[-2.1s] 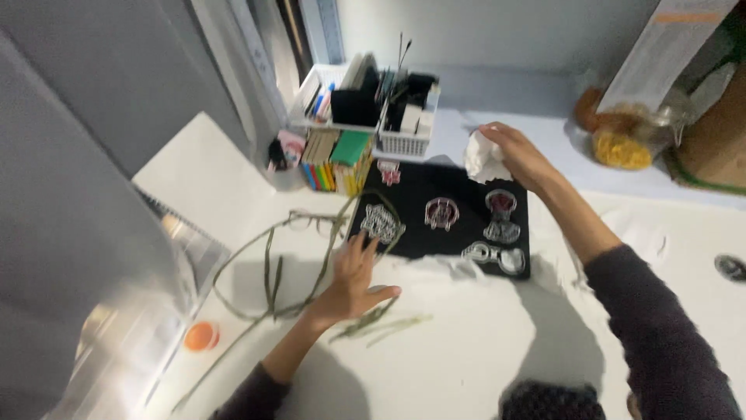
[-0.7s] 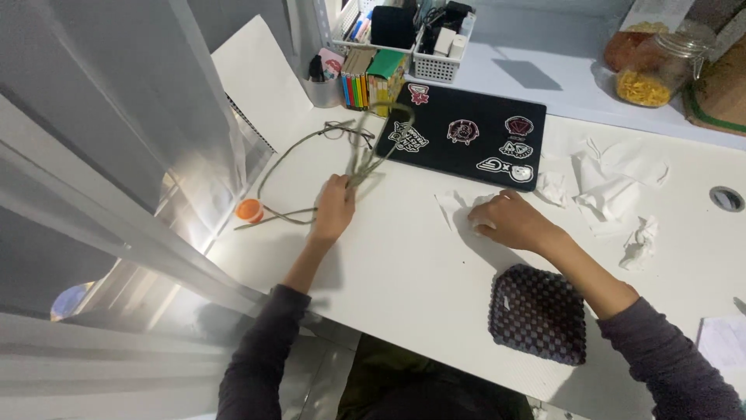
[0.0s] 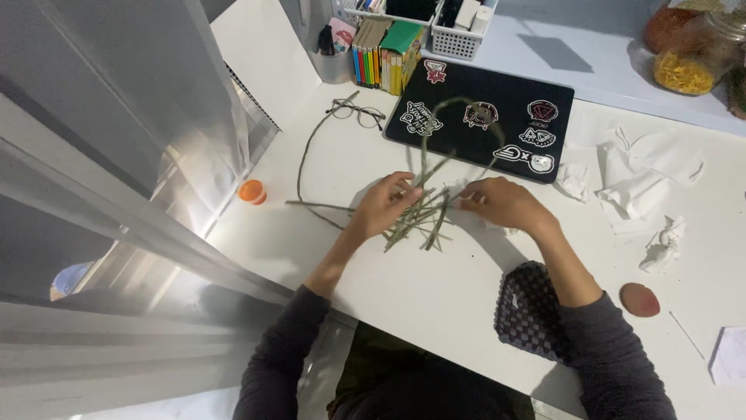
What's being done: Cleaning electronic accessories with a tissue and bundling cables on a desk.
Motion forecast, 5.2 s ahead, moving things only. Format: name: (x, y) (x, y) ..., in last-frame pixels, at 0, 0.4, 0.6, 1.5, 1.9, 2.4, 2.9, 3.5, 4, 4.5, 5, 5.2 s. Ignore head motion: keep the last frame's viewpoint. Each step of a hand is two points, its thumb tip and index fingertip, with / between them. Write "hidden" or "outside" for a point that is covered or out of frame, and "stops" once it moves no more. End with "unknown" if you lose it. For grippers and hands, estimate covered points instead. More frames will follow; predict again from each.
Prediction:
bunch of short green strips: (414, 219) (417, 226) (417, 226) (417, 226) (423, 227) (422, 231) (427, 231) (409, 245) (411, 242) (410, 243) (416, 244) (423, 240)
long green cord: (422, 187) (436, 187) (437, 185) (399, 195) (406, 201) (384, 199) stops
left hand: (420, 193)/(414, 177) (391, 191)/(390, 186) (367, 187)/(367, 184) (356, 179)/(363, 181) (389, 216)/(388, 212) (393, 223)/(389, 217) (413, 253)/(409, 249) (385, 279)/(370, 247) (391, 264)/(387, 263) (401, 261)/(397, 257) (394, 252)/(393, 251) (368, 239)/(372, 223)
right hand: (457, 202)/(462, 200) (457, 197)/(462, 198) (454, 194)/(451, 191) (454, 210)/(448, 207) (447, 220)/(437, 207) (440, 212)/(436, 208) (442, 221)/(438, 213) (419, 249)/(407, 235) (438, 258)/(441, 254) (427, 241)/(427, 236) (431, 255)/(420, 242) (462, 208)/(447, 195)

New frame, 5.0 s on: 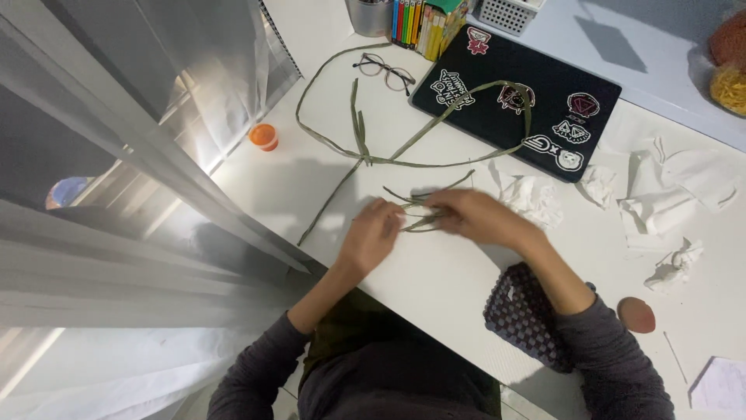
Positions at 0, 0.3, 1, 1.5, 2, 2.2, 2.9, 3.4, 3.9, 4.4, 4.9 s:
bunch of short green strips: (422, 215) (430, 212) (429, 211) (426, 212) (432, 212) (433, 211) (427, 197) (333, 85) (335, 87) (361, 95) (379, 106)
long green cord: (396, 162) (396, 162) (396, 162) (396, 162) (396, 162) (396, 162) (396, 162) (396, 162) (432, 146) (420, 155) (423, 163)
left hand: (398, 219)/(398, 218) (374, 201)/(381, 185) (389, 213)/(387, 212) (394, 207)/(395, 189) (423, 222)/(427, 212) (423, 218)/(426, 217) (419, 205)/(429, 202) (337, 102)/(352, 108) (335, 107)/(345, 108) (362, 111)/(373, 117) (376, 117)/(391, 125)
right hand: (436, 229)/(427, 213) (477, 187)/(464, 171) (449, 200)/(452, 194) (445, 229)/(433, 198) (440, 226)/(438, 215) (437, 221)/(438, 217) (443, 206)/(445, 199) (398, 106)/(389, 88) (402, 120)/(401, 123) (398, 138)/(394, 130) (395, 124)/(397, 128)

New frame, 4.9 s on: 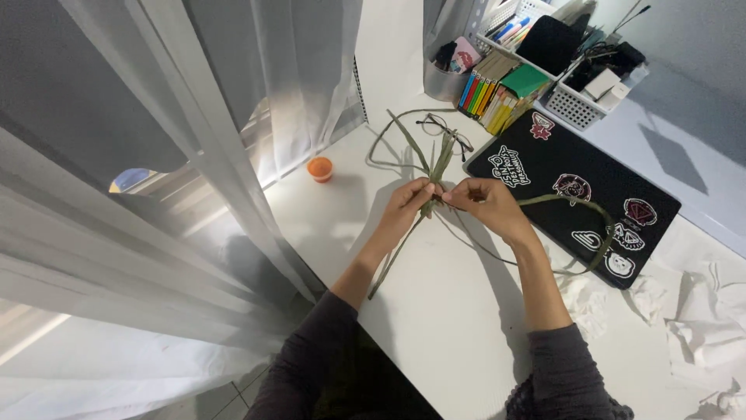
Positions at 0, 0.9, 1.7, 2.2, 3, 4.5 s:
bunch of short green strips: (437, 175) (432, 173) (404, 168) (412, 164) (403, 170) (406, 182)
long green cord: (469, 240) (476, 262) (473, 276) (469, 273) (466, 271) (462, 269)
left hand: (431, 184)/(443, 194) (426, 188)/(441, 187) (403, 175)/(417, 176) (411, 178)/(424, 172) (410, 179)/(422, 181) (405, 176)/(421, 178)
right hand: (447, 195)/(448, 198) (456, 199)/(452, 194) (469, 180)/(472, 160) (435, 201)/(421, 181) (441, 188)/(433, 178) (422, 203)/(423, 199)

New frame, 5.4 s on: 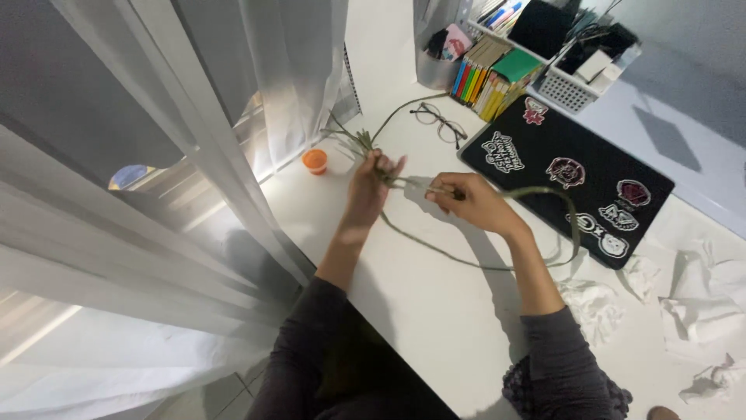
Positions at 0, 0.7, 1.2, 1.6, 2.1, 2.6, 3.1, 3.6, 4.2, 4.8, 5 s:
bunch of short green strips: (371, 157) (439, 176) (380, 156) (416, 164) (357, 139) (362, 141) (434, 179) (421, 174) (431, 185) (428, 179) (428, 177)
long green cord: (457, 259) (462, 287) (452, 286) (433, 299) (406, 302) (428, 203) (447, 226) (442, 232) (390, 236) (335, 220) (332, 226)
left hand: (371, 153)/(379, 158) (432, 192)/(431, 206) (381, 167)/(388, 188) (417, 174)/(428, 189) (367, 144)/(379, 152) (365, 144)/(373, 164) (432, 192)/(441, 202) (420, 184)/(431, 200) (432, 198)/(431, 214) (433, 185)/(442, 198) (433, 184)/(442, 199)
right hand: (429, 197)/(436, 203) (445, 187)/(466, 187) (456, 177)/(454, 180) (425, 173)/(424, 166) (407, 197)/(409, 150) (470, 192)/(460, 192) (466, 165)/(452, 180) (458, 151)/(447, 164) (476, 142)/(467, 142) (442, 174)/(443, 175) (443, 171)/(445, 169)

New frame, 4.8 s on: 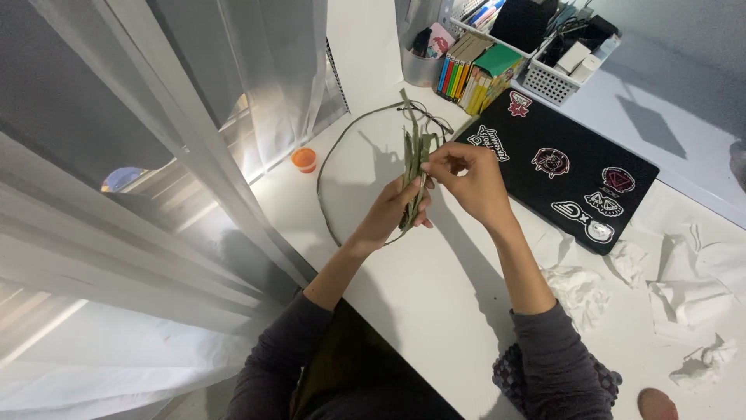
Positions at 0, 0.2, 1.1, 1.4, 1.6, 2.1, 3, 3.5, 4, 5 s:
bunch of short green strips: (414, 171) (413, 170) (373, 146) (424, 167) (421, 169) (387, 168) (397, 160) (354, 140) (402, 167) (444, 256)
long green cord: (325, 216) (322, 221) (412, 204) (414, 219) (416, 221) (425, 169) (402, 206) (389, 191) (414, 202) (438, 235)
left hand: (419, 178)/(428, 190) (418, 176)/(429, 191) (376, 146)/(387, 163) (424, 174)/(433, 187) (421, 176)/(429, 193) (393, 170)/(397, 198) (408, 162)/(422, 173) (358, 134)/(370, 152) (412, 174)/(417, 192) (430, 270)/(422, 280)
right hand: (426, 166)/(427, 167) (427, 163)/(430, 161) (461, 198)/(456, 195) (430, 194)/(428, 188) (431, 189)/(460, 185) (446, 169)/(448, 163) (413, 170)/(410, 170) (416, 207)/(408, 207) (436, 178)/(442, 177) (459, 212)/(453, 203)

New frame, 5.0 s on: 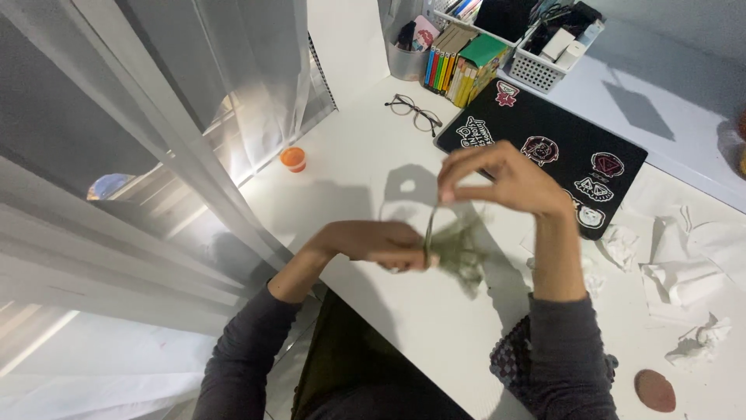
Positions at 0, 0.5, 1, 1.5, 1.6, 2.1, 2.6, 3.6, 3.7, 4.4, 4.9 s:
bunch of short green strips: (437, 249) (375, 145) (386, 149) (405, 161) (407, 161) (409, 155) (403, 155) (407, 160) (408, 160) (409, 156) (451, 141)
long green cord: (430, 228) (389, 153) hidden hidden hidden hidden hidden hidden hidden hidden hidden
left hand: (424, 263)/(416, 273) (379, 146)/(377, 174) (388, 153)/(395, 162) (404, 172)/(402, 164) (407, 172)/(404, 170) (409, 163)/(402, 161) (406, 163)/(410, 176) (409, 170)/(415, 182) (412, 168)/(411, 184) (409, 155)/(423, 153) (444, 135)/(462, 124)
right hand: (449, 203)/(443, 195) (399, 159)/(401, 155) (400, 176)/(389, 159) (409, 177)/(418, 175) (409, 175)/(417, 167) (412, 163)/(422, 153) (426, 166)/(416, 153) (426, 159)/(440, 166) (428, 154)/(439, 162) (467, 138)/(461, 132) (447, 163)/(446, 155)

